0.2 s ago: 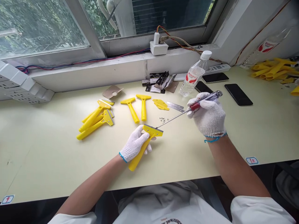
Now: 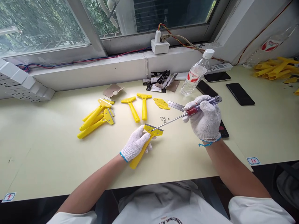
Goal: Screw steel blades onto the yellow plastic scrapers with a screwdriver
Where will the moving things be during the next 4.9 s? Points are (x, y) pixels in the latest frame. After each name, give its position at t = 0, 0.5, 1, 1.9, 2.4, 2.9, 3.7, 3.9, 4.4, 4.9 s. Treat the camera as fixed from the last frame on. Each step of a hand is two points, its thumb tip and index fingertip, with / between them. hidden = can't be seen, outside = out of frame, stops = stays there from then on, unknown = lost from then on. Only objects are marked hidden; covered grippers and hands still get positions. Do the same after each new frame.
screwdriver with red and purple handle: (188, 113) (185, 115) (180, 118) (179, 123) (180, 119) (182, 118) (185, 115) (184, 115) (186, 114) (185, 120)
right hand: (200, 101)/(198, 102) (194, 107)/(193, 106) (192, 114)/(196, 107) (191, 126)/(185, 123) (198, 112)/(191, 114) (197, 116)/(196, 110) (194, 105)/(201, 100) (194, 106)/(200, 101) (196, 106)/(201, 100) (193, 116)/(196, 110)

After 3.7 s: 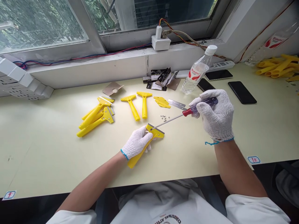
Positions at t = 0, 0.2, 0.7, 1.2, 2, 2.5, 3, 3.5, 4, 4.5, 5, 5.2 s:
screwdriver with red and purple handle: (186, 113) (185, 114) (187, 113) (186, 119) (167, 118) (168, 121) (169, 117) (171, 117) (171, 115) (170, 116) (167, 122) (170, 116)
right hand: (195, 104)/(202, 99) (195, 105)/(201, 99) (197, 104)/(203, 98) (194, 114)/(198, 109) (172, 109)/(173, 109) (183, 118)/(183, 125) (179, 110)/(176, 112) (176, 106)/(181, 107) (174, 106)/(179, 102) (172, 115)/(171, 109) (175, 120)/(171, 123) (174, 108)/(176, 108)

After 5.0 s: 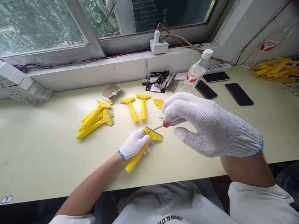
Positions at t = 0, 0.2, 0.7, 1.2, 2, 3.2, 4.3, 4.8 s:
screwdriver with red and purple handle: (166, 124) (169, 118) (168, 120) (165, 126) (168, 118) (197, 108) stops
right hand: (173, 122)/(169, 125) (173, 111)/(174, 110) (169, 118)/(174, 115) (174, 128)/(171, 132) (168, 118)/(170, 114) (159, 102)/(160, 105) (158, 120)/(154, 117) (166, 115)/(162, 116)

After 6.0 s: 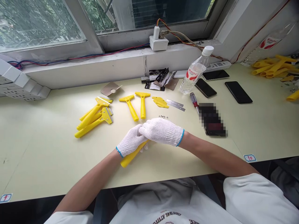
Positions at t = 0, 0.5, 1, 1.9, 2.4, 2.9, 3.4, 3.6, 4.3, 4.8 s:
screwdriver with red and purple handle: (196, 106) (196, 106) (196, 106) (196, 106) (197, 108) (193, 103) (179, 98) (170, 106) (164, 114) (162, 125)
right hand: (147, 131)/(145, 132) (146, 133)/(146, 135) (146, 135)/(146, 138) (165, 114)/(162, 113) (186, 96)/(193, 98) (187, 94)/(196, 97) (184, 92)/(192, 80) (177, 102)/(181, 89) (171, 101)/(175, 107) (169, 119)/(176, 120)

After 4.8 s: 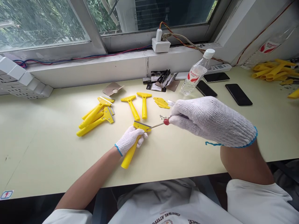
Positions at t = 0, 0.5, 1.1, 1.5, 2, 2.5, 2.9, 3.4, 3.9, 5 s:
screwdriver with red and purple handle: (167, 122) (168, 122) (167, 118) (169, 119) (166, 118) (172, 115) (167, 120) (167, 121) (167, 118) (167, 118)
right hand: (171, 119)/(177, 120) (177, 121)/(174, 124) (171, 113)/(173, 116) (175, 113)/(173, 120) (175, 114)/(171, 118) (175, 104)/(178, 106) (170, 118)/(169, 119) (176, 123)/(169, 125) (175, 113)/(171, 116) (174, 112)/(169, 115)

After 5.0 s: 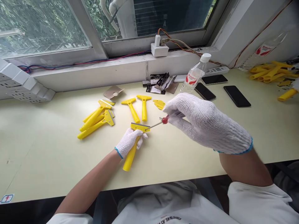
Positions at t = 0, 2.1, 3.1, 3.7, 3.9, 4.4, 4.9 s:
screwdriver with red and purple handle: (165, 120) (189, 114) (186, 114) stops
left hand: (142, 132)/(146, 136) (143, 133)/(147, 138) (146, 137)/(153, 134) (144, 134)/(147, 136) (144, 134)/(147, 137) (145, 135)/(147, 141) (146, 135)/(148, 140)
right hand: (172, 115)/(167, 117) (184, 105)/(185, 108) (153, 124)/(145, 129) (164, 119)/(160, 114) (165, 118)/(158, 112) (163, 120)/(154, 116) (153, 133)/(149, 134)

